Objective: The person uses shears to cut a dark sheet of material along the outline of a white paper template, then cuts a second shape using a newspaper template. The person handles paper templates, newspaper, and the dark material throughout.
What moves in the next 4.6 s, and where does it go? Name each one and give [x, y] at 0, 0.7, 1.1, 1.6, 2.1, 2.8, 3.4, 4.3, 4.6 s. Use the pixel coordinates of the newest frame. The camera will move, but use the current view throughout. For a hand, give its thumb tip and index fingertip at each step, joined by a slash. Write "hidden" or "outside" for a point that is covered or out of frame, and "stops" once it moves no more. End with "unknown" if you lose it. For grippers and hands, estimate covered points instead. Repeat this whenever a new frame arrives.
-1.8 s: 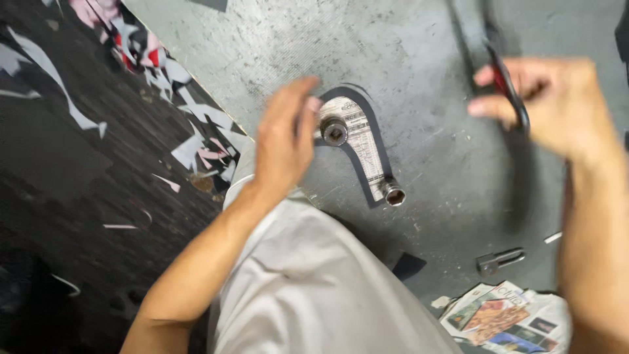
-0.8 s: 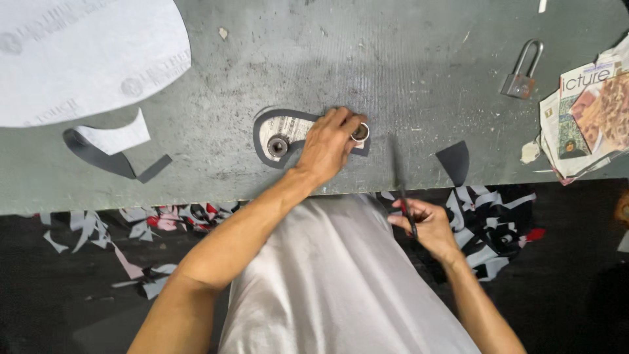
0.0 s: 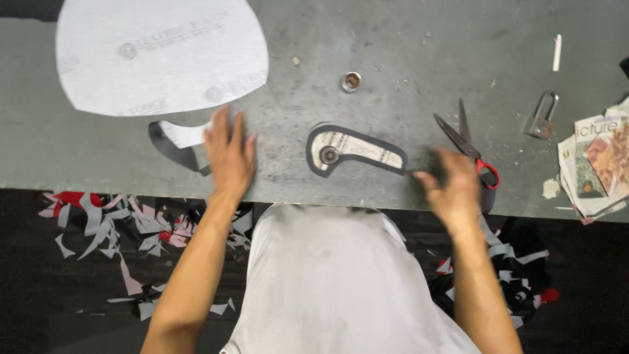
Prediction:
curved newspaper template: [354, 147] [354, 147] [354, 148] [357, 147] [407, 126] [510, 84] [560, 162] outside outside
curved dark material piece: [358, 136] [358, 136] [354, 136] [366, 140] [403, 124] [460, 101] [508, 168] [624, 125] [601, 134]
metal socket weight: [351, 82] hidden hidden [505, 113] [560, 99] [570, 105] stops
metal socket weight: [329, 155] [336, 92] [413, 97] [502, 102] [549, 89] [556, 88] stops
left hand: [254, 136]/[240, 109] [317, 154]/[307, 124] [326, 161]/[322, 135] [327, 153]/[326, 129] [401, 138]/[393, 119] [513, 85]/[510, 58] [597, 143]/[592, 133] outside outside
right hand: [417, 175]/[438, 147] [322, 103]/[333, 79] [370, 103]/[386, 83] [496, 105]/[522, 92] [569, 88]/[601, 66] [508, 205]/[539, 179] [596, 166]/[584, 144] outside outside

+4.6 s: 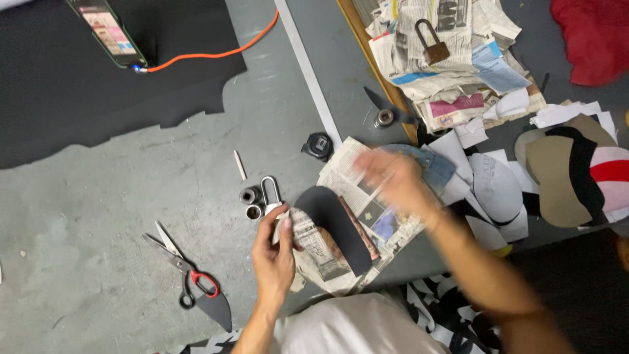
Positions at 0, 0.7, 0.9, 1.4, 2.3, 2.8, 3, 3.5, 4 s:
curved newspaper template: [309, 239] [467, 52] [457, 44] [428, 50] hidden hidden hidden hidden hidden
rusty brown padlock: [433, 47] [454, 24] outside [450, 32] [441, 53] stops
stack of newspaper patterns: [447, 59] [447, 59] [447, 59] [447, 59] [438, 45] [447, 48] [455, 41] [445, 41] [435, 38]
left hand: [288, 221]/[287, 207] [446, 34]/[453, 10] [431, 39]/[439, 20] [433, 19]/[413, 23] [392, 72]/[381, 58] [412, 65]/[405, 45] [423, 59]/[415, 34] [410, 65]/[399, 36] [402, 68]/[393, 39]
right hand: [366, 175]/[360, 164] [453, 35]/[452, 23] [487, 13]/outside [444, 45]/[457, 25] [488, 20]/[509, 12] [487, 38]/[497, 29] [496, 28]/[512, 16] [482, 32]/[490, 19] [469, 36]/[478, 22]

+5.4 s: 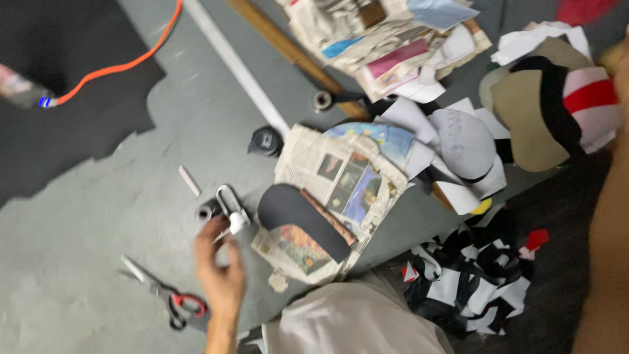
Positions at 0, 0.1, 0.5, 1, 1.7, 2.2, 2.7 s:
metal socket weight: [214, 230] [214, 230] [214, 230] [214, 230] [214, 230] [210, 227] [277, 233]
folded newspaper with colour photos: [332, 202] [332, 202] [336, 193] [323, 203] [284, 240] [276, 250] [273, 251]
left hand: [229, 238]/[217, 220] [255, 244]/[244, 224] [258, 268]/[233, 252] [222, 219]/[191, 207] [232, 242]/[191, 234] [210, 225]/[195, 213] [285, 247]/[280, 225]

